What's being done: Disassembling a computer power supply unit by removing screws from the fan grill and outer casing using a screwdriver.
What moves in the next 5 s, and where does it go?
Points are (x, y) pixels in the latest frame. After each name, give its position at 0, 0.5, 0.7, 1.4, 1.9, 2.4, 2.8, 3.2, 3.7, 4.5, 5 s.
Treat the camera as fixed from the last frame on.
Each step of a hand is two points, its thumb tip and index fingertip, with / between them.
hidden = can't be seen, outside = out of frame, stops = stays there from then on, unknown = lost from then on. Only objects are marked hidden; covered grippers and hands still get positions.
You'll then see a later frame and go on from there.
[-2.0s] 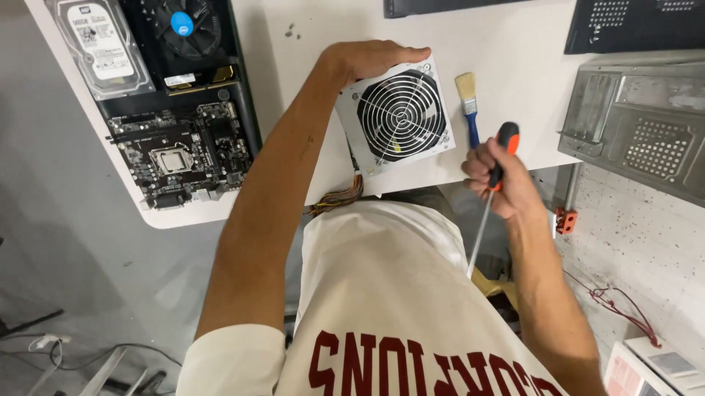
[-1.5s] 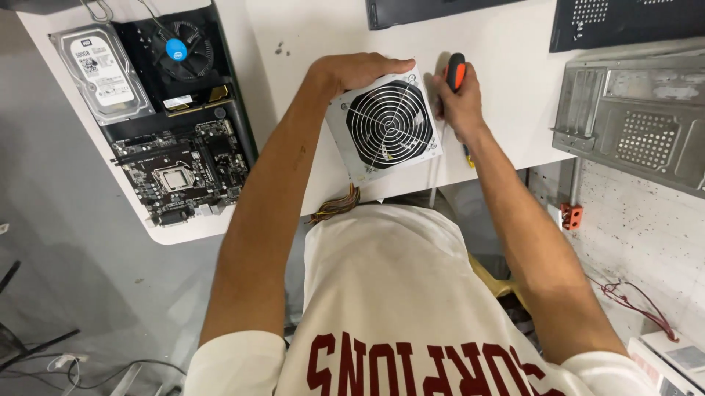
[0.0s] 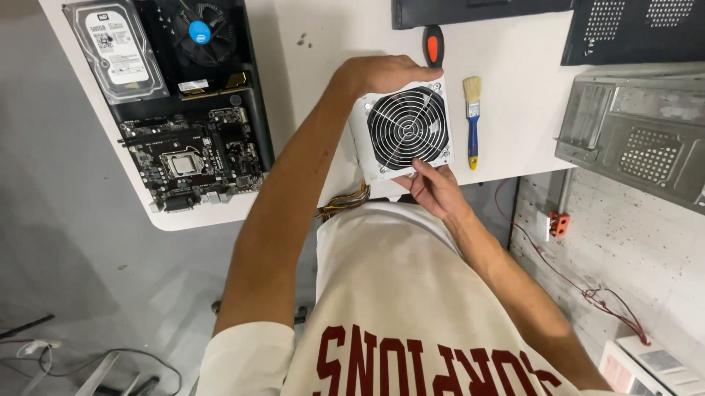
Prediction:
silver power supply with fan grill: (405, 129) (404, 129) (402, 129) (409, 145) (405, 140) (401, 133) (393, 118) (402, 142) (389, 120) stops
left hand: (443, 69)/(415, 69) (339, 126)/(353, 127) (376, 203)/(370, 200) (402, 168)/(386, 164) (397, 164)/(392, 177) (395, 164)/(391, 177) (387, 156)/(382, 158) (394, 169)/(384, 169) (388, 164)/(382, 157) (389, 165)/(382, 161) (387, 166)/(377, 156)
right hand: (413, 163)/(410, 157) (411, 160)/(406, 157) (413, 160)/(404, 159) (410, 176)/(417, 192) (412, 175)/(411, 184) (409, 173)/(414, 171) (446, 184)/(445, 178) (418, 140)/(430, 88) (382, 184)/(374, 192) (373, 177)/(372, 180) (373, 174)/(375, 175)

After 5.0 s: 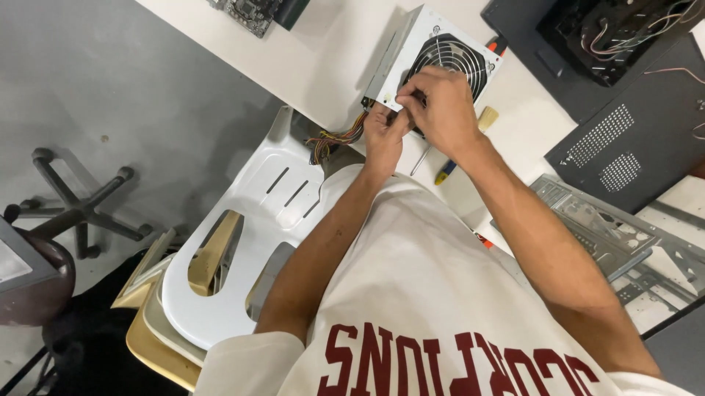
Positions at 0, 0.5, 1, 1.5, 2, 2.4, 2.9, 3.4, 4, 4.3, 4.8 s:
silver power supply with fan grill: (441, 66) (438, 76) (437, 80) (441, 77) (437, 82) (438, 85) (437, 85) (435, 84) (430, 88) stops
orange and black screwdriver: (495, 47) (495, 47) (478, 88) (655, 74) (525, 73) (534, 67) (542, 62) (515, 82) (467, 133) stops
left hand: (408, 105)/(405, 92) (412, 103)/(406, 92) (404, 109)/(397, 100) (411, 105)/(396, 111) (408, 107)/(402, 108) (407, 108)/(391, 120) stops
right hand: (399, 96)/(402, 96) (487, 54)/(485, 53) (482, 85)/(486, 83) (662, 68)/(702, 54) (532, 73)/(540, 56) (542, 66)/(571, 50) (554, 57)/(582, 39) (503, 75)/(613, 42) (468, 180)/(518, 127) (455, 150)/(551, 120) (486, 179)/(506, 128)

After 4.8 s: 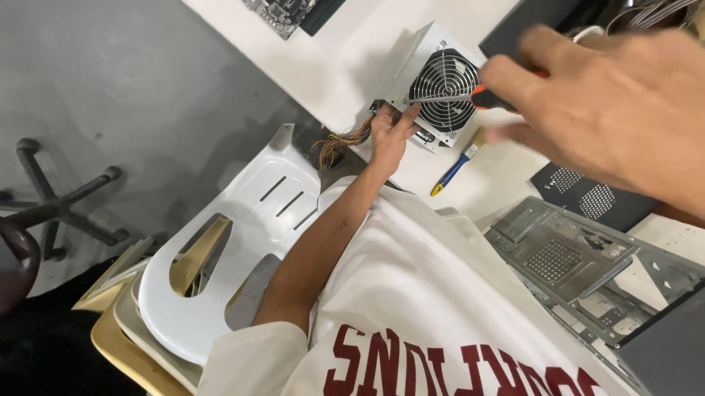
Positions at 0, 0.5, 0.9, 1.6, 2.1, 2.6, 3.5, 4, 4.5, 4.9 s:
orange and black screwdriver: (485, 96) (486, 93) (478, 86) (608, 67) (535, 153) (480, 170) (632, 144) (590, 112) stops
left hand: (418, 105)/(407, 113) (416, 107)/(406, 113) (416, 107)/(411, 104) (418, 104)/(396, 119) (406, 108)/(401, 101) (424, 101)/(417, 98) (439, 125)/(416, 100) (439, 125)/(418, 104) stops
right hand: (500, 135)/(520, 88) (505, 126)/(541, 65) (485, 112)/(560, 74) (618, 114)/(600, 67) (501, 109)/(520, 104) (461, 119)/(468, 111) outside/(684, 134) (690, 67)/(632, 106) (689, 68)/(632, 103) (682, 63)/(626, 103)

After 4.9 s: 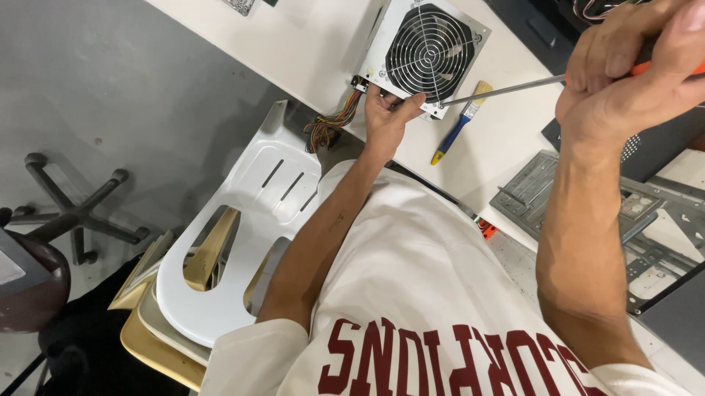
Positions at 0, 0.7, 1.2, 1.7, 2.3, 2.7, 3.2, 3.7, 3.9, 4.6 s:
orange and black screwdriver: (575, 76) (524, 110) (501, 151) (496, 151) (512, 157) (513, 155) (528, 151) (515, 152) (519, 148) (690, 202)
left hand: (423, 97)/(400, 76) (420, 101)/(408, 97) (412, 98)/(391, 109) (413, 99)/(404, 92) (415, 101)/(404, 94) (419, 102)/(410, 89) (417, 99)/(406, 88) (418, 98)/(404, 99) (418, 96)/(407, 87) (421, 98)/(409, 80)
right hand: (695, 8)/(626, 62) (556, 132)/(591, 47) (560, 174)/(542, 131) (514, 178)/(500, 147) (588, 169)/(555, 145) (556, 184)/(547, 145) (544, 183)/(580, 149) (526, 178)/(555, 150) (527, 170)/(553, 142) (692, 182)/outside

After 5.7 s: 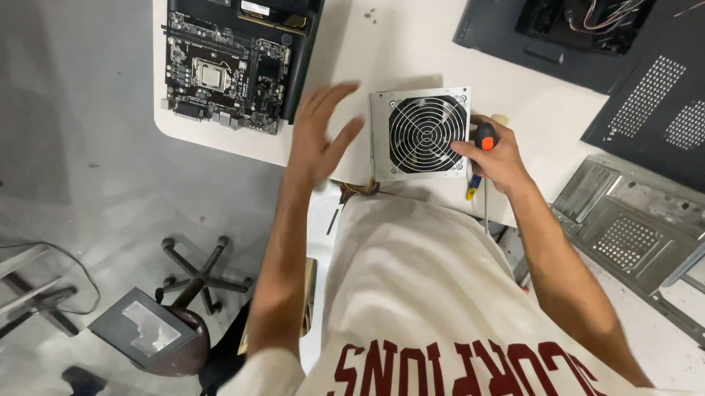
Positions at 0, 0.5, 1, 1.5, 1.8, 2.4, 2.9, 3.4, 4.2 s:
silver power supply with fan grill: (423, 134) (420, 132) (412, 132) (408, 134) stops
orange and black screwdriver: (486, 172) (481, 175) (482, 138) (484, 66) (486, 68) (444, 73) (427, 120) (440, 115) (439, 118)
left hand: (361, 119)/(360, 97) (397, 104)/(383, 112) (396, 93)/(399, 97) (393, 92)/(394, 93) (392, 92)/(394, 95) (395, 93)/(395, 94) (391, 98)/(384, 109) (395, 98)/(390, 102) (394, 98)/(392, 98)

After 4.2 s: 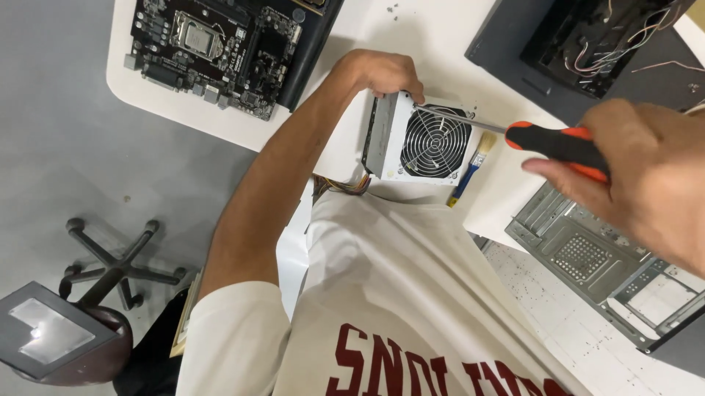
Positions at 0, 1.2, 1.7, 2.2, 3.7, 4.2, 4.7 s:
orange and black screwdriver: (518, 135) (526, 126) (521, 128) hidden (538, 117) (536, 124) (631, 135)
right hand: (537, 165)/(615, 140) (594, 142)/(588, 107) (542, 169)/(612, 133) unknown

